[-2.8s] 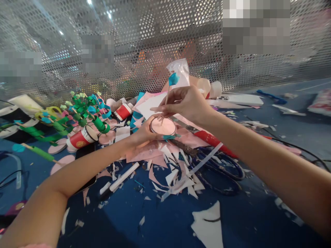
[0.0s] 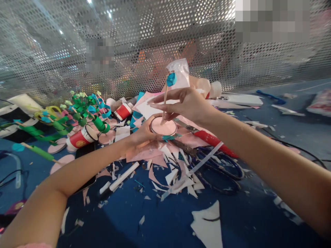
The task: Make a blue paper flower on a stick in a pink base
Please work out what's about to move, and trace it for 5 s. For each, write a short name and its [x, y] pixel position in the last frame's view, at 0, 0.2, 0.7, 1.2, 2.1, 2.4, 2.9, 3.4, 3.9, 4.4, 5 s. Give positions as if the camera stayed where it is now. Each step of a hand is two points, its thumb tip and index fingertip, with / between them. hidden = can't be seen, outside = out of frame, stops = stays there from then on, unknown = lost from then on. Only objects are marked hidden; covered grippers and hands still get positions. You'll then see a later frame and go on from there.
wooden stick with blue paper flower: [165, 97] [167, 99] [172, 100] [167, 100] [165, 99] [166, 97] [167, 96] [166, 98] [166, 99] [162, 100] [163, 100]
right hand: [152, 108]/[156, 105] [152, 111]/[164, 110] [154, 110]/[157, 108] [152, 113]/[165, 109] [154, 109]/[157, 107] [153, 107]/[162, 104] [153, 105]/[161, 103] [152, 106]/[163, 105] [155, 109]/[158, 104] [156, 114]/[159, 106] [154, 113]/[159, 107]

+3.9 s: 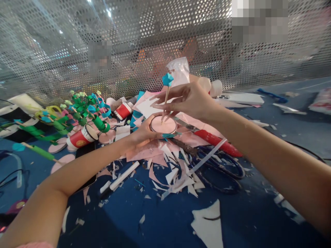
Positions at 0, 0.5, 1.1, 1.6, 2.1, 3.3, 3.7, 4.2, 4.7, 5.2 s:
right hand: [155, 108]/[158, 103] [156, 113]/[159, 105] [154, 112]/[159, 106] [152, 114]/[162, 106] [152, 115]/[163, 109] [153, 103]/[160, 103] [153, 107]/[160, 104] [152, 108]/[159, 107] [151, 112]/[161, 108] [152, 113]/[157, 105]

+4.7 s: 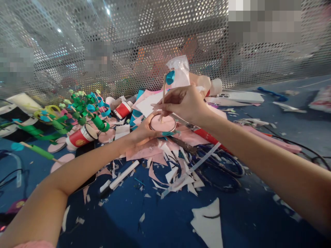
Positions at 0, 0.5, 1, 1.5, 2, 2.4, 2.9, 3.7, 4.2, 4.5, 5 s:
wooden stick with blue paper flower: [163, 98] [161, 100] [164, 100] [165, 101] [164, 101] [165, 102] [163, 101] [165, 102] [163, 106] stops
right hand: [150, 111]/[160, 107] [151, 112]/[156, 104] [153, 113]/[161, 106] [152, 115]/[163, 107] [151, 112]/[165, 107] [150, 114]/[167, 105] [151, 112]/[161, 108] [154, 110]/[158, 107] [152, 114]/[161, 111] stops

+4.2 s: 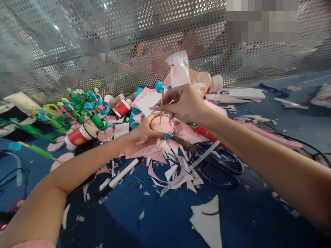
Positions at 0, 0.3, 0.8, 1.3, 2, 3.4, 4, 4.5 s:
right hand: [150, 112]/[159, 108] [151, 113]/[162, 109] [151, 112]/[160, 111] [149, 112]/[160, 112] [151, 111]/[159, 109] [154, 109]/[155, 110] [156, 108]/[156, 110] [159, 109]/[158, 113]

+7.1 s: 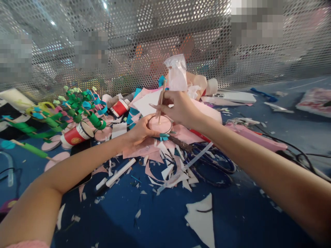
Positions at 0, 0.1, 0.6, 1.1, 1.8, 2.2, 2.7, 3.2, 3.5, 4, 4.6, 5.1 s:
wooden stick with blue paper flower: [161, 101] [161, 102] [160, 101] [159, 101] [160, 103] [160, 105] [159, 105] [158, 107] [158, 108] [158, 105] stops
right hand: [154, 108]/[158, 109] [155, 108]/[159, 109] [152, 107]/[154, 108] [150, 109]/[152, 105] [150, 111]/[155, 109] [154, 110]/[153, 109] [153, 111]/[153, 111] [149, 113]/[157, 112] [148, 113]/[160, 112] [148, 112]/[154, 110] [151, 110]/[150, 108] [147, 113]/[158, 110]

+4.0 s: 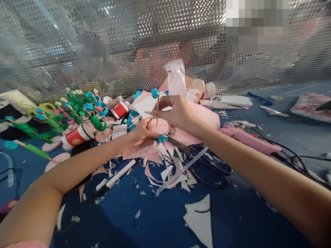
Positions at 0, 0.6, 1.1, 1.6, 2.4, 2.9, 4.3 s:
right hand: [148, 114]/[154, 113] [151, 112]/[150, 111] [147, 115]/[158, 113] [150, 116]/[152, 107] [149, 117]/[161, 112] [150, 117]/[149, 112] [150, 119]/[152, 112]

